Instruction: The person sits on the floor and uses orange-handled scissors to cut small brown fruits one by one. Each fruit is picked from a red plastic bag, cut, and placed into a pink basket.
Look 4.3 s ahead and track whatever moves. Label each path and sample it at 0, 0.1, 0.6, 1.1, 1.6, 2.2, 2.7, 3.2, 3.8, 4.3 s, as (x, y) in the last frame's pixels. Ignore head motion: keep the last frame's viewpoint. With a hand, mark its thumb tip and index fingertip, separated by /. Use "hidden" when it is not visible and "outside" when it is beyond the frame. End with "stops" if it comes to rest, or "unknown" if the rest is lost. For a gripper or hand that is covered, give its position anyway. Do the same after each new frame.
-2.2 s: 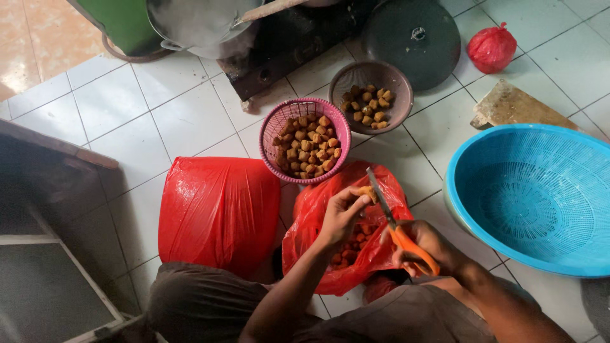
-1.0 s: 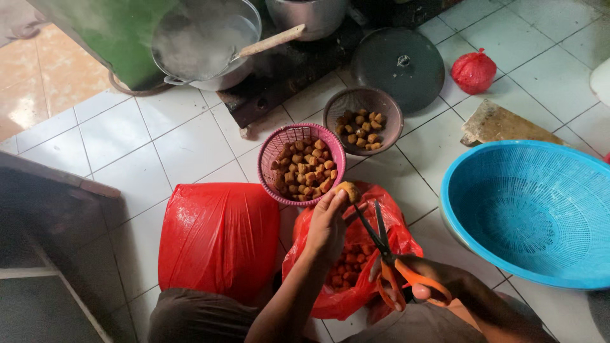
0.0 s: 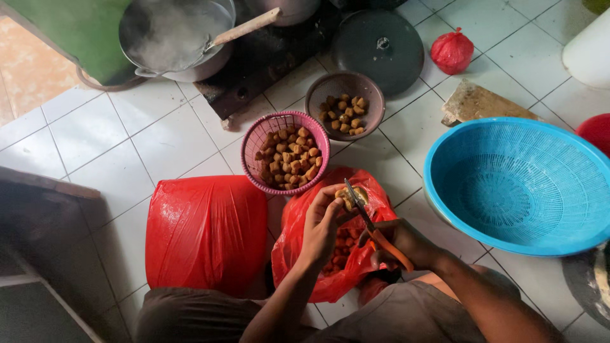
orange-handled scissors: (375, 233) (377, 231) (372, 235) (383, 223) (403, 219) (397, 221) (382, 251) (383, 252) (407, 212) (407, 211)
small brown piece with pale inside: (353, 198) (352, 195) (340, 209) (338, 209) hidden hidden hidden hidden hidden hidden
small brown piece: hidden hidden hidden hidden hidden hidden (338, 183) (343, 198) hidden hidden
left hand: (339, 198)/(347, 188) (337, 198)/(346, 188) (330, 215)/(334, 209) (328, 208)/(334, 205) (348, 243)/(348, 244) (348, 266)/(347, 253) (330, 186)/(337, 177) (339, 201)/(344, 197) (330, 208)/(327, 195) (349, 252)/(348, 237)
right hand: (371, 251)/(363, 244) (374, 244)/(363, 242) (371, 248)/(367, 242) (379, 235)/(373, 234) (398, 224)/(386, 226) (393, 228)/(384, 230) (385, 274)/(377, 266) (397, 292)/(379, 275) (392, 239)/(387, 217) (392, 234)/(388, 215)

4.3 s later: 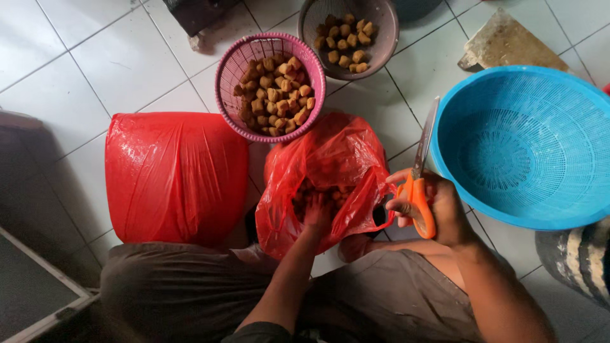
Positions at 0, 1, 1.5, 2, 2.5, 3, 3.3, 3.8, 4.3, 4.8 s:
orange-handled scissors: (417, 181) (369, 218) (399, 193) (396, 191) (395, 189) (391, 187) (377, 207) (374, 222) (390, 182) (412, 173)
small brown piece: hidden (329, 137) (292, 108) hidden hidden hidden hidden hidden hidden hidden
left hand: (337, 205)/(337, 189) (321, 145)/(330, 134) (294, 126)/(282, 112) (335, 225)/(335, 204) (326, 230)/(331, 214) (331, 221)/(323, 218) (332, 147)/(341, 145) (327, 154)/(337, 151) (332, 138)/(339, 125) (373, 180)/(376, 172)
right hand: (394, 206)/(392, 182) (401, 254)/(374, 249) (393, 218)/(375, 207) (389, 219)/(373, 202) (390, 217)/(373, 200) (386, 202)/(370, 197) (401, 245)/(355, 219) (410, 262)/(364, 242) (372, 204)/(371, 193) (389, 193)/(385, 186)

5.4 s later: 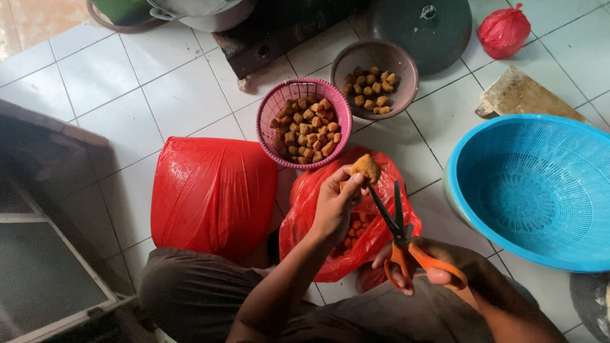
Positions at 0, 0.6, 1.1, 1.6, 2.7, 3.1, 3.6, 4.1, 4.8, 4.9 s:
orange-handled scissors: (401, 243) (405, 231) (400, 221) (398, 223) (404, 235) (418, 230) (417, 232) (414, 232) (405, 229) (400, 234)
plump brown piece: (366, 170) (379, 194) (370, 182) (385, 115) hidden hidden hidden hidden hidden hidden
small brown piece: (345, 187) hidden hidden hidden (369, 196) hidden hidden hidden hidden hidden
left hand: (359, 177)/(365, 178) (390, 202)/(384, 191) (359, 188)/(371, 179) (365, 128)/(355, 111) (371, 201)/(378, 187) (354, 211)/(354, 212) (329, 237)/(330, 219) (330, 242)/(332, 226) (353, 180)/(359, 182) (350, 167)/(359, 170)
right hand: (447, 274)/(378, 262) (392, 238)/(386, 225) (398, 234)/(384, 232) (395, 234)/(379, 231) (403, 260)/(392, 255) (412, 257)/(402, 249) (414, 262)/(403, 253) (410, 263)/(401, 253) (424, 263)/(383, 246) (425, 265)/(377, 250)

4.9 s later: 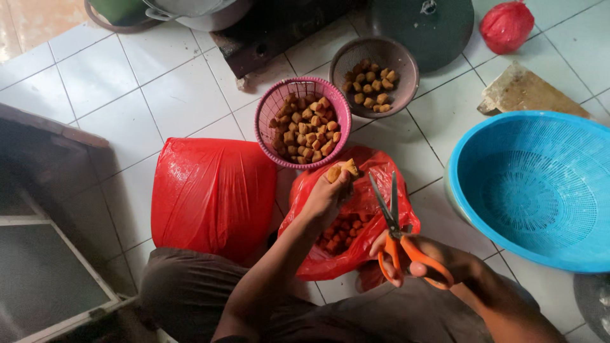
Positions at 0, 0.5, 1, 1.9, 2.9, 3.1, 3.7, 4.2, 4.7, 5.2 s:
orange-handled scissors: (396, 236) (391, 235) (412, 203) (395, 247) (400, 230) (393, 241) (413, 225) (411, 231) (405, 227) (405, 226)
small brown piece: (350, 168) (361, 191) hidden hidden hidden hidden hidden hidden hidden hidden
small brown piece: (334, 173) (345, 197) (377, 203) (356, 181) hidden hidden hidden hidden hidden hidden
small brown piece: hidden hidden hidden (331, 186) (364, 188) (353, 171) (341, 159) hidden hidden hidden
left hand: (347, 168)/(357, 170) (361, 197)/(362, 198) (386, 192)/(400, 178) (343, 173)/(361, 177) (358, 188)/(372, 183) (347, 176)/(357, 162) (343, 170)/(340, 157) (352, 248)/(356, 230) (352, 262)/(357, 251) (362, 207)/(365, 200)
right hand: (421, 269)/(374, 252) (391, 266)/(393, 258) (398, 219)/(399, 218) (426, 280)/(376, 264) (402, 250)/(381, 244) (422, 275)/(373, 257) (409, 247)/(398, 243) (405, 258)/(395, 247) (403, 238)/(392, 243) (404, 236)/(391, 239)

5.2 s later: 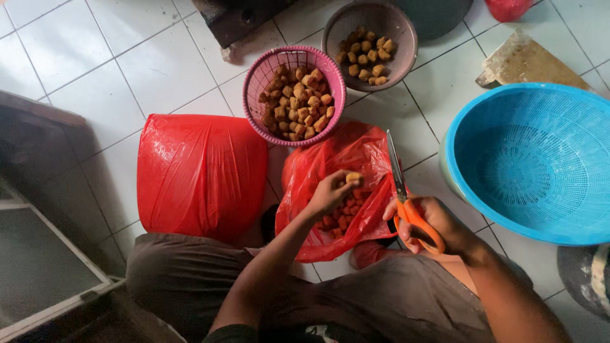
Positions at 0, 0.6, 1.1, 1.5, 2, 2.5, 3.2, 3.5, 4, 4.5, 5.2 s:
orange-handled scissors: (403, 203) (394, 224) (410, 195) (425, 183) (393, 224) (417, 196) (410, 205) (408, 205) (401, 206) (396, 218) (397, 228)
small brown piece: (354, 178) (355, 154) (322, 117) hidden hidden hidden hidden hidden hidden hidden hidden
small brown piece: hidden hidden hidden (395, 186) (355, 155) (301, 107) hidden hidden hidden hidden hidden
oblong golden-brown piece: hidden hidden hidden hidden hidden hidden hidden hidden (333, 185) (353, 141) (376, 176)
left hand: (358, 183)/(360, 176) (350, 156)/(359, 153) (339, 142)/(351, 131) (388, 186)/(392, 182) (345, 154)/(356, 156) (302, 130)/(279, 116) (325, 210)/(318, 187) (323, 208)/(318, 188) (341, 185)/(343, 181) (337, 145)/(352, 135) (370, 178)/(376, 172)
right hand: (401, 213)/(388, 216) (428, 260)/(373, 243) (396, 219)/(394, 212) (403, 199)/(403, 199) (424, 259)/(370, 242) (411, 219)/(398, 214) (406, 221)/(393, 218) (404, 223)/(392, 218) (396, 225)/(387, 218) (429, 246)/(372, 233) (420, 259)/(381, 246)

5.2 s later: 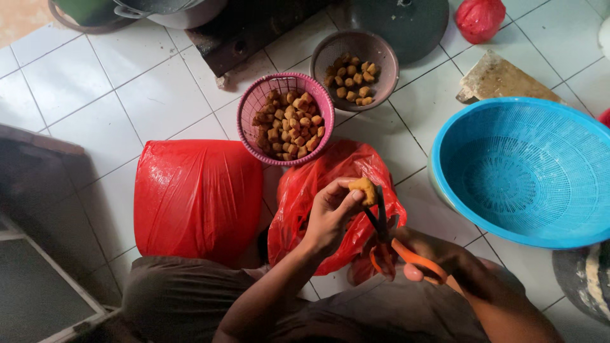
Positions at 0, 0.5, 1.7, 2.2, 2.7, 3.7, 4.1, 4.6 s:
orange-handled scissors: (386, 239) (379, 233) (370, 225) (374, 226) (368, 229) (384, 216) (389, 237) (384, 233)
oblong golden-brown piece: (363, 191) (350, 183) (337, 199) hidden hidden hidden hidden hidden
small brown piece: hidden hidden hidden hidden hidden (348, 173) (336, 163) (361, 188)
left hand: (358, 192)/(363, 187) (344, 185)/(350, 180) (335, 191)/(340, 195) (336, 177)/(338, 183) (326, 233)/(321, 232) (344, 176)/(350, 167) (330, 167)/(334, 150) (357, 190)/(362, 186)
right hand: (409, 267)/(372, 258) (392, 270)/(374, 257) (367, 234)/(359, 239) (370, 249)/(364, 242) (365, 246)/(360, 244) (382, 225)/(364, 230) (426, 270)/(369, 260) (409, 269)/(383, 262)

